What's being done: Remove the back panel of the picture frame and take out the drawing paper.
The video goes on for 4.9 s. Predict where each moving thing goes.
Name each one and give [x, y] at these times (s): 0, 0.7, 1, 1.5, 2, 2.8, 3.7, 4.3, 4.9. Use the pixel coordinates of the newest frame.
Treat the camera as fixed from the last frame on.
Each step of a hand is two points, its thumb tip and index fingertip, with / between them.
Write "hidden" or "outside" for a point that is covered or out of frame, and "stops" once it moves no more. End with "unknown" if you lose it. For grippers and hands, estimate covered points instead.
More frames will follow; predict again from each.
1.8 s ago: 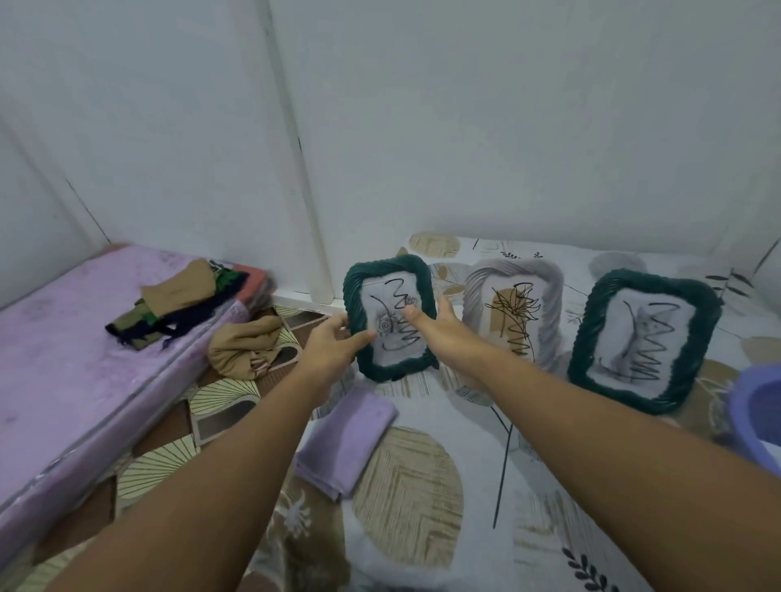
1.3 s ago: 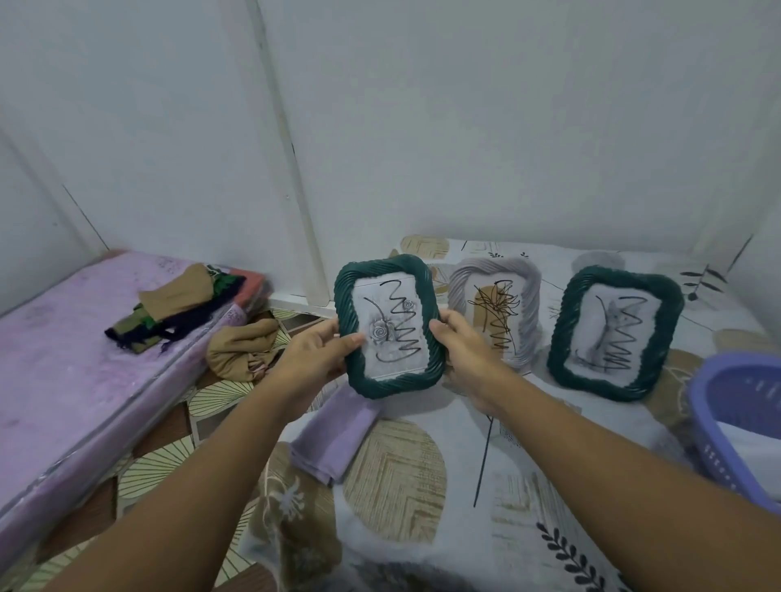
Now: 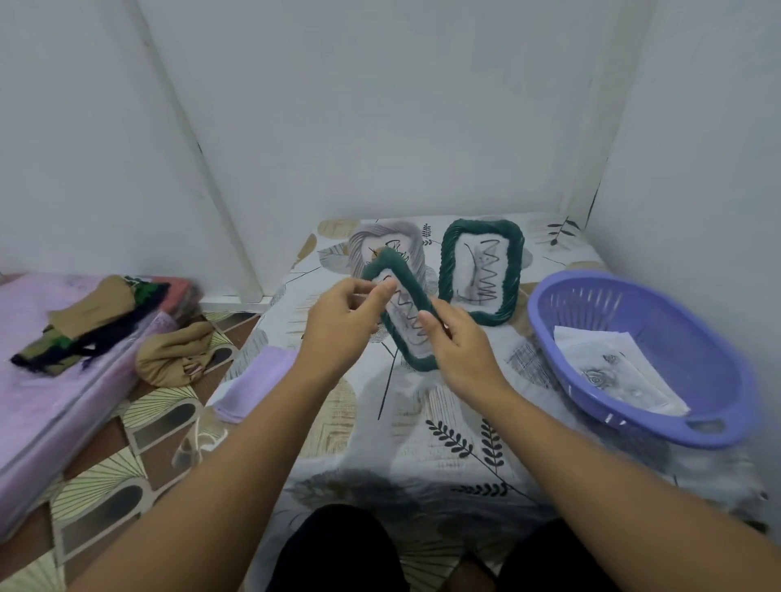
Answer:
green picture frame: [405, 310] [405, 377] [409, 387] stops
left hand: [390, 278]/[384, 292] [360, 341]/[361, 353] [367, 352]/[364, 363] [374, 345]/[369, 350] [373, 345]/[366, 358] [364, 345]/[367, 353] [378, 424]/[372, 399] [384, 444]/[383, 418] [385, 443]/[384, 427]
right hand: [424, 309]/[415, 293] [420, 358]/[433, 328] [419, 369]/[441, 361] [424, 335]/[434, 340] [424, 335]/[437, 346] [434, 336]/[436, 346] [438, 407]/[442, 395] [440, 442]/[442, 416] [437, 440]/[435, 413]

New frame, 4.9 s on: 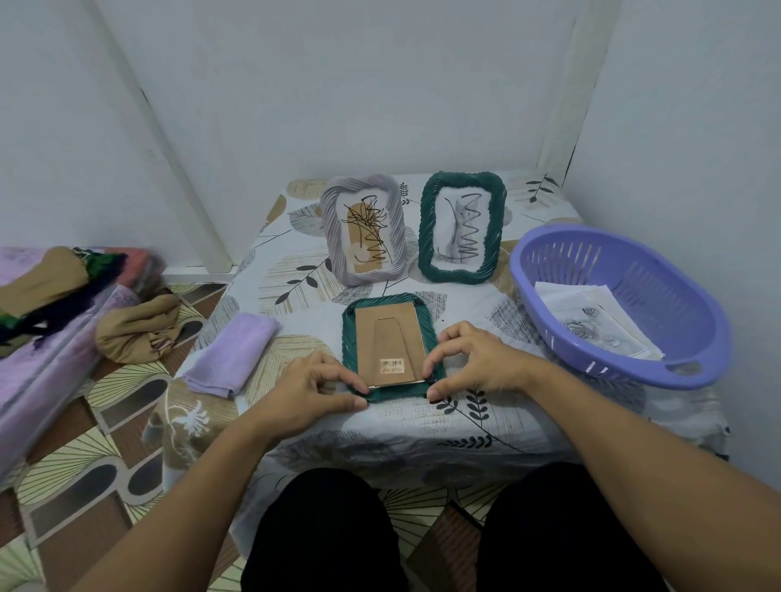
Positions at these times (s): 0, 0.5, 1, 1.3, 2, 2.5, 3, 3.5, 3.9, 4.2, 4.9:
green picture frame: [392, 347] [392, 346] [391, 345] [387, 347] [386, 348] [387, 348] [387, 351] [381, 348] [359, 348] stops
brown cardboard back panel: [390, 344] [392, 343] [391, 343] [383, 344] [380, 342] [382, 335] [381, 318] [439, 309] [449, 329] [441, 340] [468, 347]
white drawing paper with gray sketch: hidden hidden hidden hidden hidden hidden [376, 355] [376, 355] [376, 355] [376, 355] [342, 344]
left hand: [369, 403]/[367, 388] [370, 402]/[368, 387] [339, 325]/[330, 316] [343, 334]/[334, 321] [343, 332]/[332, 320] [359, 320]/[363, 334] [346, 299]/[356, 314] [336, 332]/[332, 322] [313, 338]/[313, 328] stops
right hand: [423, 398]/[419, 371] [424, 398]/[421, 380] [422, 311]/[426, 312] [367, 327]/[391, 309] [366, 332]/[390, 309] [358, 322]/[396, 304] [372, 308]/[393, 278] [430, 298]/[448, 279] [433, 316]/[454, 310] [431, 318]/[452, 300] [365, 337]/[394, 337]

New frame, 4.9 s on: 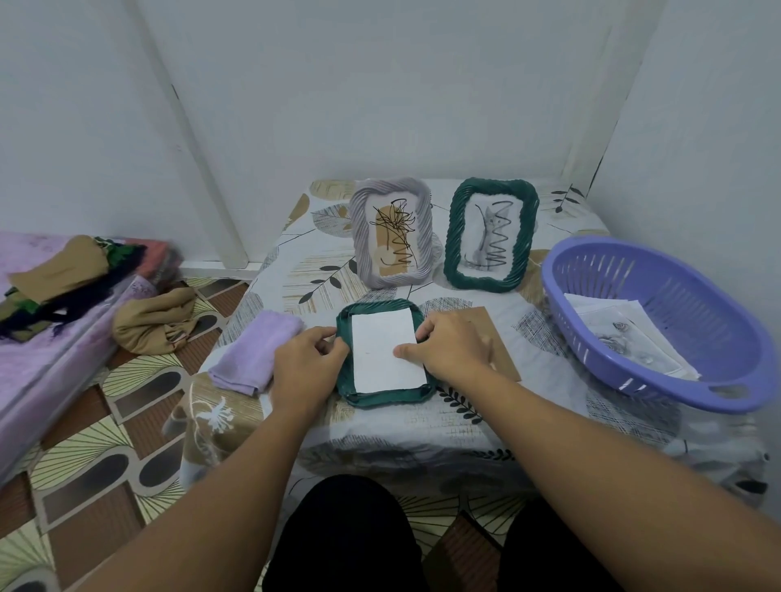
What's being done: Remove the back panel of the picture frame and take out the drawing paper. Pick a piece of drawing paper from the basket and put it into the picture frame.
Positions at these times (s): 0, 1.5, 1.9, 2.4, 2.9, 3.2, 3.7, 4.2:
white drawing paper with gray sketch: [387, 349] [535, 330] [584, 346] [568, 357] [554, 358] stops
white drawing paper with leaf sketch: [630, 337] [630, 337] [630, 337] [630, 337] [630, 337] [617, 337] [626, 338] [638, 301]
purple plastic basket: [658, 322] [660, 315] [677, 314] [664, 319] [654, 320] stops
left hand: [336, 338]/[339, 332] [484, 321]/[482, 331] [543, 337]/[540, 339] [534, 335]/[525, 342] [571, 298]/[556, 315] [569, 299]/[548, 319] [573, 299]/[559, 318] [581, 289]/[540, 298]
right hand: [391, 341]/[420, 342] [562, 311]/[578, 310] [581, 287]/[590, 307] [564, 307]/[576, 324] [629, 336]/[641, 324] [626, 367]/[644, 323] [655, 356]/[665, 346] [649, 283]/[650, 286]

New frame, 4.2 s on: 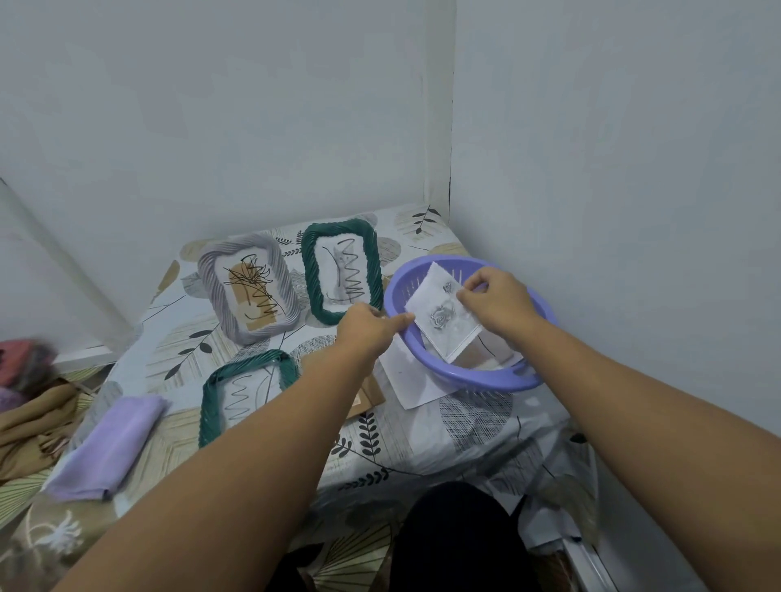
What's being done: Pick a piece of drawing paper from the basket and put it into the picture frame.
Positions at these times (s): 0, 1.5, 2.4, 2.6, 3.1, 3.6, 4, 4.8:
white drawing paper with leaf sketch: [444, 311] [249, 392] [216, 409] stops
clear pane with zigzag scribble: [249, 397] [249, 397] [233, 413] [236, 412] [238, 411] [240, 410] stops
left hand: [411, 308]/[387, 322] [290, 364]/[281, 375] [223, 399]/[211, 403] [233, 408]/[211, 404] [233, 418]/[217, 400] [231, 404]/[212, 393] [225, 392]/[211, 391] [226, 397]/[218, 409]
right hand: [463, 291]/[465, 293] [328, 357]/[338, 341] [261, 393]/[281, 374] [256, 402]/[284, 381] [253, 410]/[286, 380] [255, 409]/[279, 381] [264, 355]/[270, 363] [263, 380]/[278, 375]

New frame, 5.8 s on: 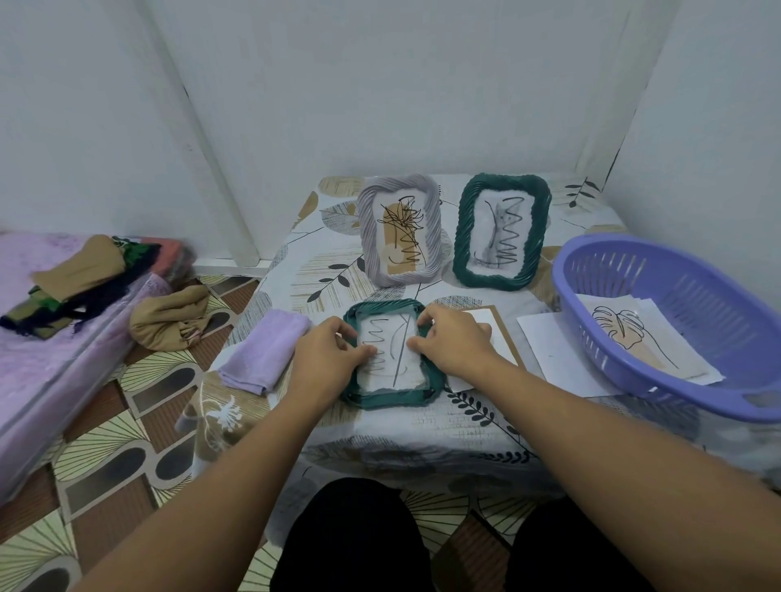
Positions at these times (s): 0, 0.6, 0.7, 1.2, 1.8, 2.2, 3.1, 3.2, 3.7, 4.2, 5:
white drawing paper with leaf sketch: [482, 342] [482, 342] [482, 342] [482, 342] [482, 351] [487, 351] [411, 315] [402, 320] [383, 347] [390, 351] [390, 351]
clear pane with zigzag scribble: [390, 349] [389, 351] [389, 350] [391, 351] [397, 367] [397, 367] [397, 367] [397, 367] hidden hidden hidden
left hand: [376, 346]/[354, 341] [376, 340]/[355, 320] [377, 341]/[357, 320] [379, 341]/[358, 320] [346, 333]/[341, 334] [346, 337]/[342, 337] [370, 296]/[374, 315] [370, 310]/[368, 321] [363, 333]/[353, 342] [369, 340]/[357, 346] [370, 343]/[356, 336]
right hand: [410, 333]/[421, 323] [413, 333]/[413, 324] [415, 333]/[414, 321] [414, 335]/[417, 321] [454, 322]/[471, 304] [456, 332]/[498, 312] [407, 284]/[410, 286] [401, 289]/[405, 294] [401, 338]/[416, 333] [405, 340]/[423, 336] [403, 342]/[412, 322]

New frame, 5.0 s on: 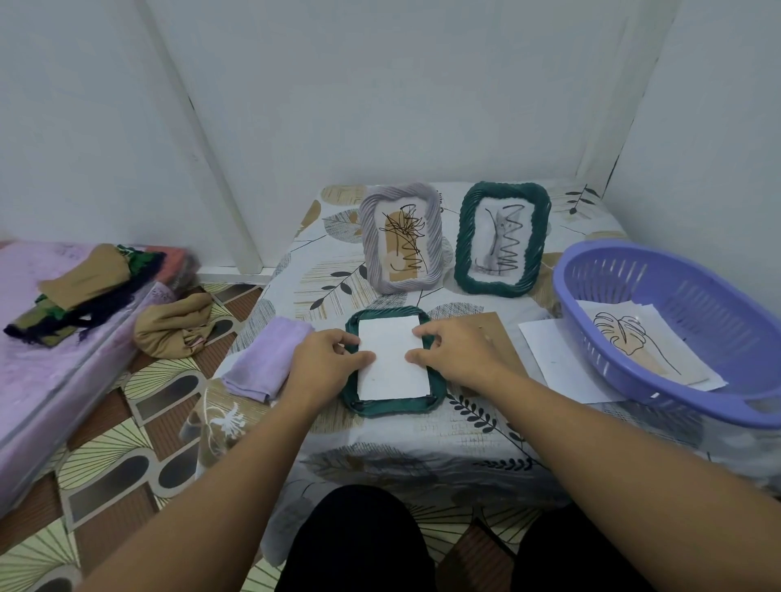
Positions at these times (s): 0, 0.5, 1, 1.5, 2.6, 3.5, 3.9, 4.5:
brown cardboard back panel: [487, 342] [487, 342] [481, 356] [480, 346] [384, 334] [393, 353] stops
white drawing paper with leaf sketch: [392, 358] [393, 358] [402, 371] [402, 371] [402, 371] hidden hidden hidden
left hand: [372, 350]/[359, 342] [361, 336]/[353, 342] [348, 347]/[346, 350] [349, 350]/[345, 352] [355, 340]/[354, 347] [373, 361]/[358, 369] [373, 363]/[356, 356] [349, 337]/[343, 342]
right hand: [405, 349]/[413, 328] [406, 338]/[416, 326] [456, 347]/[493, 322] [452, 346]/[495, 305] [407, 322]/[408, 329] [420, 334]/[425, 346] [415, 339]/[426, 339] [417, 326]/[429, 324]

